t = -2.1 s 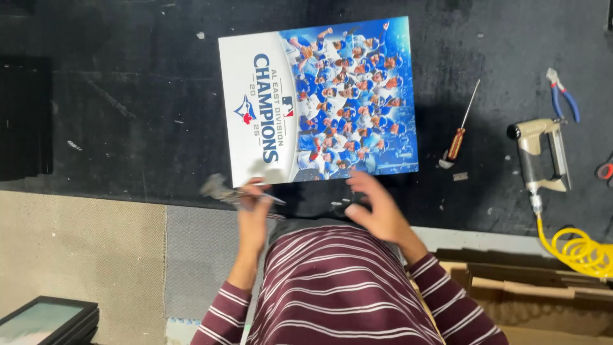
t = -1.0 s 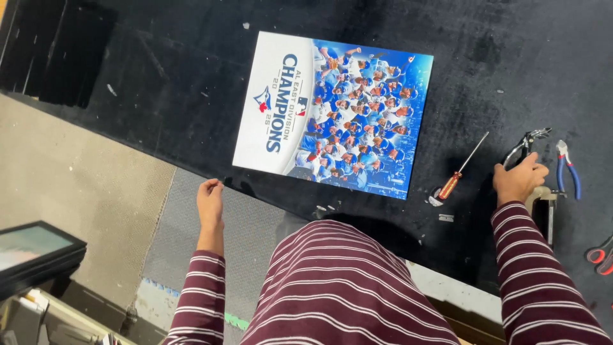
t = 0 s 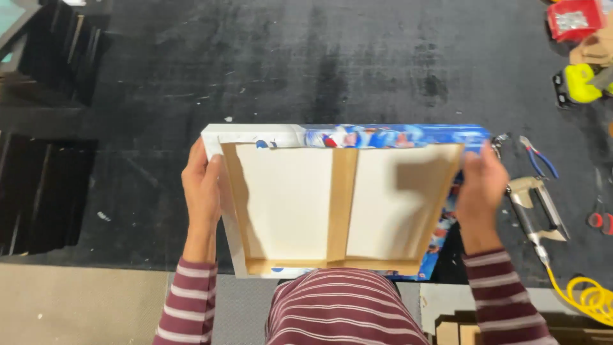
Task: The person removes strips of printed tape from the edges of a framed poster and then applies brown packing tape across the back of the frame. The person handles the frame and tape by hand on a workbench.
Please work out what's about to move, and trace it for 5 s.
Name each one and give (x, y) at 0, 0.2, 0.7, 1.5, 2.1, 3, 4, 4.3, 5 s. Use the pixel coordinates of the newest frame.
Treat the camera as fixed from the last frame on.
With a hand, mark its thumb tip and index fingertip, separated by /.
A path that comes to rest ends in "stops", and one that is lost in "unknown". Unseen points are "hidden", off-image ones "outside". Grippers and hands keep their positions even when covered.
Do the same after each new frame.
printed canvas on wooden frame: (341, 199) (340, 197) (343, 174) stops
small razor blade: (467, 232) (467, 232) (467, 232) (467, 231) (421, 223) hidden hidden hidden hidden
long white and blue printed strip: (340, 273) (337, 260) (353, 234) (353, 234) (353, 234) (346, 226) (343, 230) (347, 229) (343, 224)
left hand: (217, 157)/(216, 132) (247, 142)/(242, 129) (304, 241)/(307, 218) (307, 223)/(311, 218) (306, 225)/(307, 224) (301, 223)/(305, 223) stops
right hand: (472, 153)/(472, 164) (439, 148)/(447, 134) (478, 211)/(480, 206) (468, 235)/(474, 228) (425, 228)/(422, 221) (295, 233)/(290, 231) (308, 233)/(304, 232) (318, 232)/(317, 234) (363, 229)/(362, 232)

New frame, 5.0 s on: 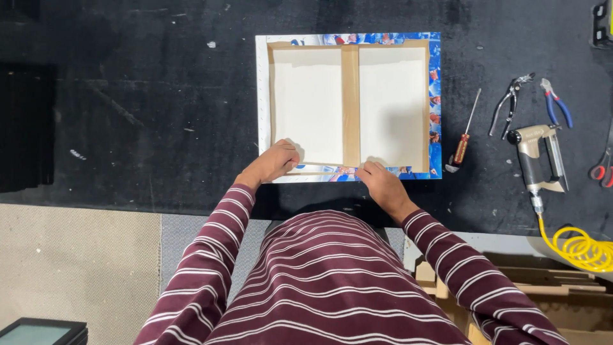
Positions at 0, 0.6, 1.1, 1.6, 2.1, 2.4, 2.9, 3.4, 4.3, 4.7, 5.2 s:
printed canvas on wooden frame: (350, 106) (348, 106) (348, 106) (347, 106) (348, 106) (317, 103) (291, 100) (295, 102) (295, 102) (295, 102) (309, 94)
small razor blade: hidden hidden hidden hidden (434, 165) (407, 162) (359, 158) (357, 153) hidden hidden hidden
long white and blue printed strip: (342, 168) (345, 169) (343, 167) (343, 166) (338, 147) (290, 191) (270, 181) (278, 190) (281, 193) (281, 195) hidden
short blue printed strip: hidden hidden hidden hidden hidden hidden (345, 157) (353, 155) (351, 151) (349, 150) (381, 127)
left hand: (298, 165)/(294, 167) (298, 164)/(294, 167) (298, 164)/(292, 167) (298, 163)/(292, 166) (291, 147)/(286, 156) (271, 144)/(271, 151) (343, 162)/(338, 162) (355, 157)/(354, 157) (351, 153)/(350, 157) (354, 153)/(349, 156) (382, 130)/(377, 132)
right hand: (361, 175)/(360, 178) (410, 174)/(404, 176) (410, 175)/(404, 176) (412, 173)/(409, 175) (434, 168)/(433, 162) (370, 206)/(366, 196) (363, 161)/(363, 153) (359, 155)/(357, 148) (356, 152)/(352, 151) (356, 150)/(352, 149) (389, 130)/(389, 125)

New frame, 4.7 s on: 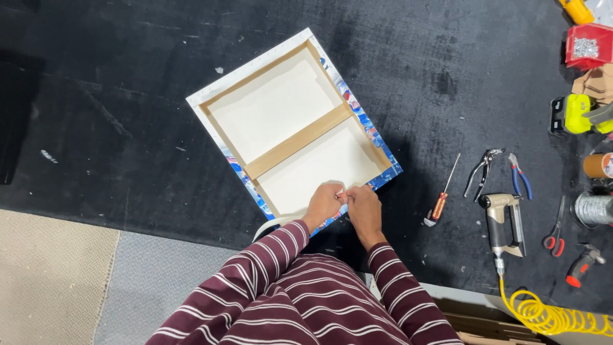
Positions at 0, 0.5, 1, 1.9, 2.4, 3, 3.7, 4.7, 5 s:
printed canvas on wooden frame: (297, 141) (311, 136) (316, 130) stops
long white and blue printed strip: (265, 226) hidden hidden hidden (307, 218) (307, 218) hidden hidden hidden
short blue printed strip: (342, 195) (374, 178) (384, 170) (382, 176) (383, 175) (381, 173) (371, 180) stops
left hand: (346, 198)/(341, 200) (375, 181)/(370, 182) (381, 171)/(382, 175) (382, 175)/(380, 176) (381, 174)/(379, 174) (380, 173)/(379, 174) (372, 167)/(372, 168) stops
right hand: (349, 197)/(345, 195) (381, 181)/(381, 177) (390, 176)/(388, 171) (387, 176)/(388, 172) (389, 175)/(390, 172) (389, 176)/(387, 172) (375, 193)/(374, 188) (374, 190)/(373, 186) (372, 196)/(372, 192)

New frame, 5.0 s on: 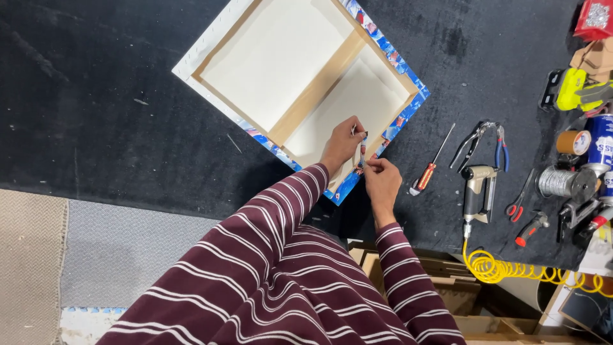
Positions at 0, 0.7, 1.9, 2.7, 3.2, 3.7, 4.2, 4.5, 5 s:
printed canvas on wooden frame: (310, 86) (310, 86) (310, 86) (310, 86) (310, 86) (320, 85) (323, 86) (323, 88) (325, 91)
long white and blue printed strip: hidden (330, 180) (320, 179) (320, 180) (321, 179) (308, 200) (282, 197) (283, 190) (280, 189)
short blue printed strip: (363, 150) (358, 150) (354, 147) (348, 147) (347, 152) (351, 156) (354, 157) (351, 161) (347, 165)
left hand: (367, 136)/(365, 135) (363, 132)/(362, 132) (354, 126)/(351, 126) (349, 119)/(348, 119) (348, 117)/(348, 117) (348, 153)/(344, 152) (341, 196)/(335, 193) (339, 195)/(344, 186) (342, 198)/(352, 188)
right hand: (366, 169)/(366, 164) (359, 178)/(358, 172) (361, 173)/(361, 168) (353, 185)/(351, 179) (346, 195)/(345, 191) (345, 202)/(348, 187) (342, 202)/(347, 188) (341, 204)/(349, 188) (340, 206)/(348, 193)

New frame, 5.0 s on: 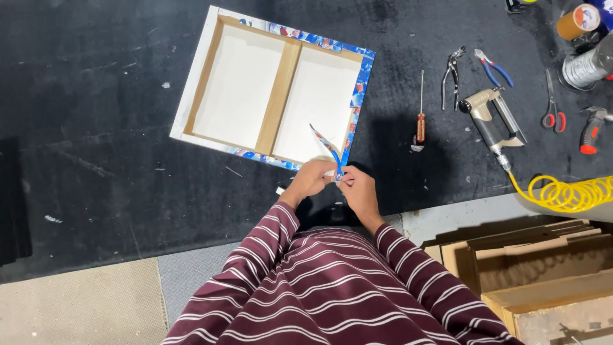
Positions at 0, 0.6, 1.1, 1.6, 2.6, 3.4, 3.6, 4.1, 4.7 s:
printed canvas on wooden frame: (277, 96) (276, 97) (276, 97) (275, 98) (265, 128) stops
small razor blade: (340, 178) (339, 179) (373, 173) (375, 154) hidden hidden hidden hidden (363, 173)
long white and blue printed strip: (282, 192) (302, 196) (280, 189) (288, 187) (241, 207) (237, 215) (236, 215) (236, 215) (242, 205)
short blue printed strip: (329, 147) (327, 144) (312, 118) hidden hidden hidden hidden hidden hidden
short blue printed strip: (359, 87) (359, 87) (359, 87) (359, 87) (339, 174) (338, 181) (338, 182) (330, 185) (334, 181)
left hand: (338, 177)/(346, 165) (330, 164)/(324, 166) (309, 147)/(311, 135) (362, 165)/(345, 151) (314, 178)/(319, 177) (314, 188)/(315, 192) (316, 188)/(316, 191) (316, 186)/(312, 187) (322, 173)/(322, 167)
right hand: (337, 183)/(340, 169) (332, 189)/(337, 176) (374, 180)/(373, 166) (378, 160)/(379, 144) (308, 192)/(303, 194) (312, 201)/(310, 202) (319, 197)/(319, 198) (346, 185)/(342, 187) (370, 176)/(365, 174)

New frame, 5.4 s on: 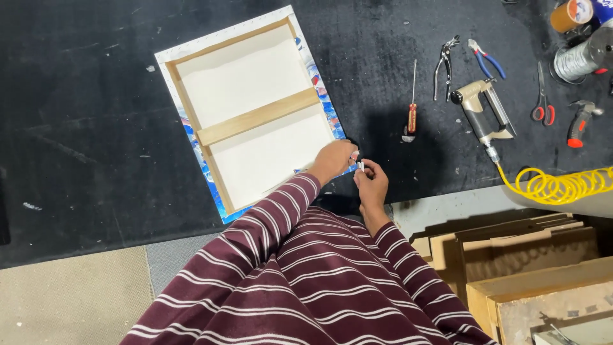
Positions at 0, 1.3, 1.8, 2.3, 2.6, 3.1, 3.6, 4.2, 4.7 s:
small razor blade: (361, 166) (355, 166) (353, 168) (353, 168) (352, 168) (350, 168) (353, 170) (348, 170) (346, 178)
short blue printed strip: (349, 168) (338, 173) (337, 173) (336, 173) (335, 173) (334, 171) (335, 172) (334, 169) (287, 167)
left hand: (352, 161)/(352, 158) (351, 159)/(348, 162) (351, 157)/(348, 160) (350, 159)/(349, 160) (349, 157)/(348, 159) (350, 157)/(347, 159) (352, 155)/(346, 159) (355, 147)/(349, 153) (292, 132)/(290, 149)
right hand: (357, 171)/(362, 162) (353, 172)/(356, 160) (353, 176)/(356, 162) (352, 175)/(357, 162) (350, 174)/(356, 163) (348, 172)/(357, 160) (350, 173)/(357, 168) (349, 172)/(352, 166) (348, 182)/(346, 184)

